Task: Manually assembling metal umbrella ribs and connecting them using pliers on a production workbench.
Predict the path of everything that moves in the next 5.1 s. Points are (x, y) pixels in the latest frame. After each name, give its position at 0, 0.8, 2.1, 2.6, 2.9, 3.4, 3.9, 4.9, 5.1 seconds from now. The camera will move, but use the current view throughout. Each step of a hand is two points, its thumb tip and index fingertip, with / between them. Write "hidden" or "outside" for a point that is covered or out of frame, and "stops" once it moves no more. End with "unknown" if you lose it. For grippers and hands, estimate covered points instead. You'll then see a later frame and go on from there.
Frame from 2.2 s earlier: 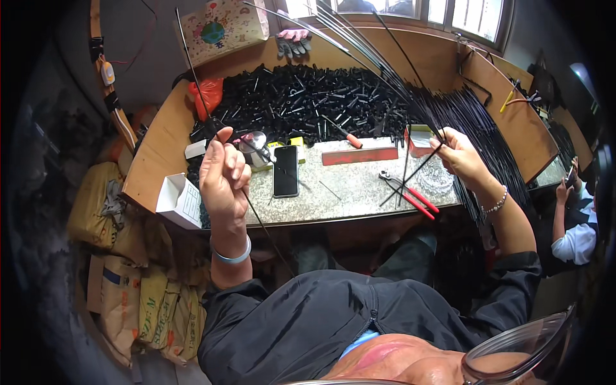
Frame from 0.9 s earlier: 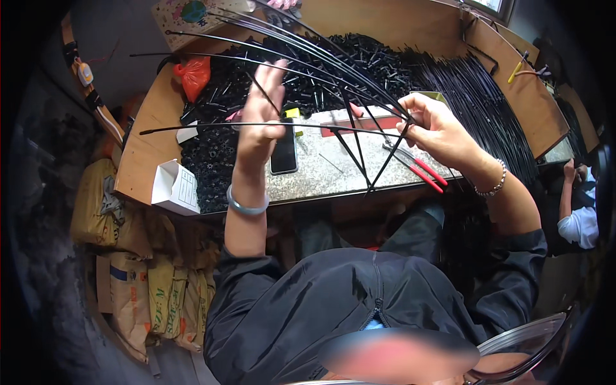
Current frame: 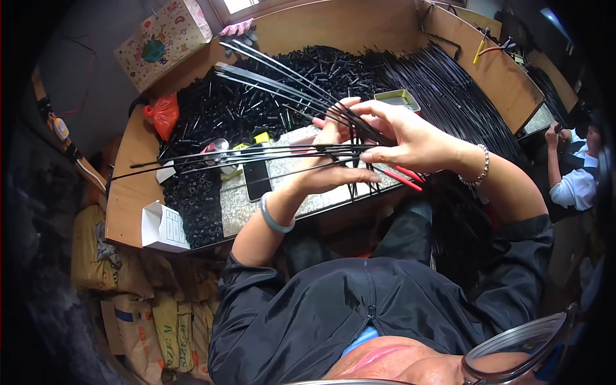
bundle of black umbrella ribs: (332, 120) (331, 125) (328, 137) (326, 132) (325, 136) (337, 157) (351, 189) (371, 131) (367, 158)
black umbrella rib: hidden hidden hidden hidden hidden (323, 155) (417, 73) hidden hidden
left hand: (378, 184)/(358, 99) (349, 161)/(307, 103) (336, 136)/(344, 117) (350, 136)/(357, 128) (347, 138)/(354, 129) (367, 178)/(380, 163) (376, 215)/(393, 203) (366, 186)/(369, 181) (325, 133)/(329, 122)
right hand: (363, 159)/(345, 116) (392, 179)/(378, 162) (411, 194)/(395, 187) (381, 158)/(365, 166) (362, 115)/(356, 125) (298, 148)/(308, 158) (410, 55)/(415, 70) (431, 196)/(425, 211) (403, 212)/(399, 219)

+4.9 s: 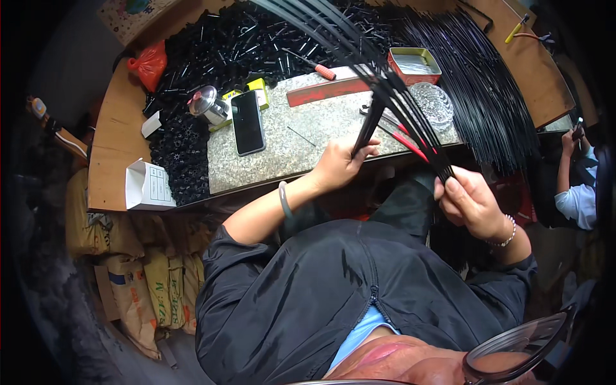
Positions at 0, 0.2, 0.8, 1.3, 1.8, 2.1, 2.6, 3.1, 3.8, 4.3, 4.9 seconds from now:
bundle of black umbrella ribs: (385, 89) (375, 117) (340, 153) (337, 146) (340, 144) (341, 144) (336, 142) (336, 138) (330, 146) (329, 143) (325, 141)
black umbrella rib: hidden hidden hidden hidden hidden hidden (339, 117) (345, 115) (361, 112) hidden hidden
left hand: (371, 149)/(374, 144) (329, 83)/(334, 71) (350, 156)/(351, 149) (350, 175)/(375, 161) (350, 173)/(376, 162) (350, 172)/(376, 162) (352, 173)/(374, 161) (347, 177)/(363, 143) (347, 174)/(351, 140) (339, 176)/(349, 137) (330, 171)/(349, 158)
right hand: (447, 181)/(437, 196) (410, 188)/(405, 194) (358, 179)/(360, 175) (372, 89)/(376, 84) (331, 97)/(340, 108) (342, 114)/(334, 106) (344, 120)/(342, 113) (335, 110)/(343, 115) (361, 90)/(361, 91) (567, 229)/(559, 227) (419, 236)/(423, 233)

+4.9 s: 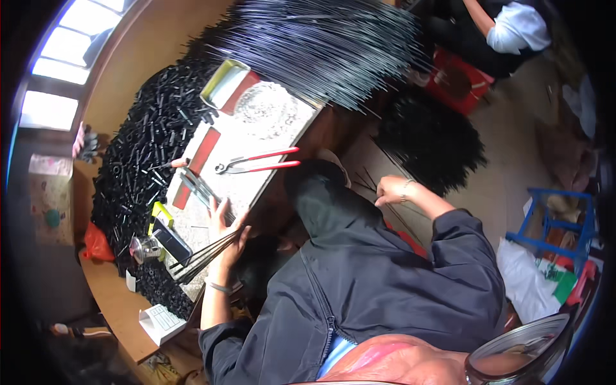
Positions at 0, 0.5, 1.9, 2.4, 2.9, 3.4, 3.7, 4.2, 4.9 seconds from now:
black umbrella rib: hidden hidden outside (249, 158) (254, 186) hidden hidden hidden hidden
left hand: (247, 229)/(247, 210) (253, 228)/(250, 207) (256, 218)/(253, 198) (258, 219)/(219, 196) (258, 220)/(241, 195) (256, 218)/(253, 198) (255, 221)/(254, 202) (254, 222)/(249, 200) (253, 219)/(245, 202)
right hand: (379, 204)/(382, 196) (356, 26)/(358, 20) outside (305, 170)/(303, 168) (301, 199)/(299, 194) (313, 221)/(309, 210) (272, 188)/(271, 185) (215, 182)/(227, 182) (224, 205)/(225, 205)

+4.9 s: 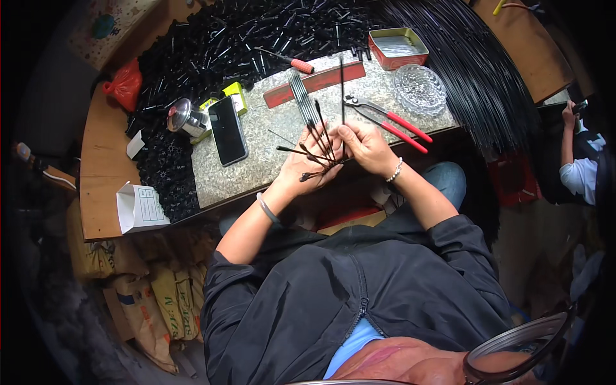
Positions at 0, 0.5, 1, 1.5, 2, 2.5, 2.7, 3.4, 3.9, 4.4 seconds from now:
black umbrella rib: (344, 130) (358, 155) (561, 234) hidden hidden hidden hidden hidden hidden hidden
black umbrella rib: hidden hidden hidden hidden hidden hidden (488, 73) (521, 25) (361, 57) (341, 158)
left hand: (336, 167)/(343, 146) (336, 167)/(351, 149) (321, 166)/(341, 152) (319, 168)/(338, 154) (325, 169)/(343, 155) (324, 171)/(343, 154) (329, 171)/(350, 155) (336, 168)/(357, 151) (332, 166)/(333, 130) (339, 172)/(348, 141)
right hand: (336, 134)/(331, 134) (367, 148)/(369, 148) (574, 235)/(576, 233) (435, 219)/(444, 219) (503, 93)/(506, 95) (497, 83)/(502, 86) (508, 86)/(511, 89) (556, 71)/(553, 65) (438, 128)/(436, 123) (378, 172)/(380, 169)

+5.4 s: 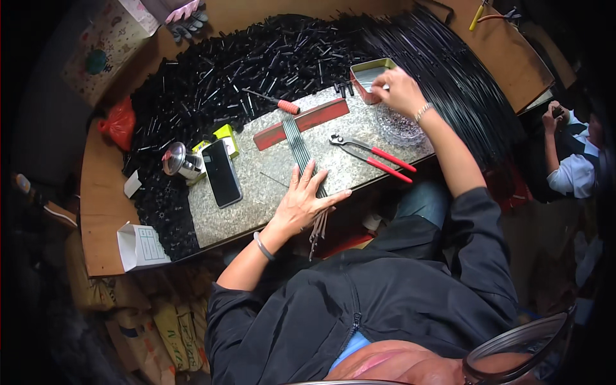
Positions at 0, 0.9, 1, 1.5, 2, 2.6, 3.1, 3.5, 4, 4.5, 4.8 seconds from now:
right hand: (374, 90)/(376, 88) (364, 83)/(361, 81) (364, 85)/(361, 84) (357, 74)/(356, 73) (312, 107)/(313, 104) (307, 109)/(307, 106) (307, 110)/(309, 108) (308, 110)/(310, 108) (307, 110)/(309, 107) (302, 111)/(302, 108) (302, 111)/(301, 108)

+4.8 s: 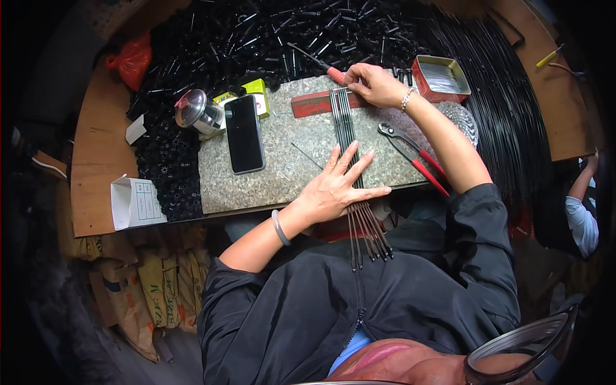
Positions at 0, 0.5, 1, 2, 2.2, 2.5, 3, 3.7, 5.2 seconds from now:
short thin metal wire: hidden hidden hidden hidden hidden hidden (357, 76) (343, 87) (341, 88)
red-handled awl: (330, 70) (330, 70) (330, 70) (347, 71) (345, 71) (345, 71) (345, 71) (345, 71) hidden
right hand: (351, 86)/(350, 82) (352, 84)/(346, 79) (349, 83)/(342, 79) (368, 63)/(375, 57) (419, 67)/(423, 65) (428, 76)/(429, 72) (366, 72)/(366, 68) (345, 81)/(347, 81) (346, 82)/(344, 79)

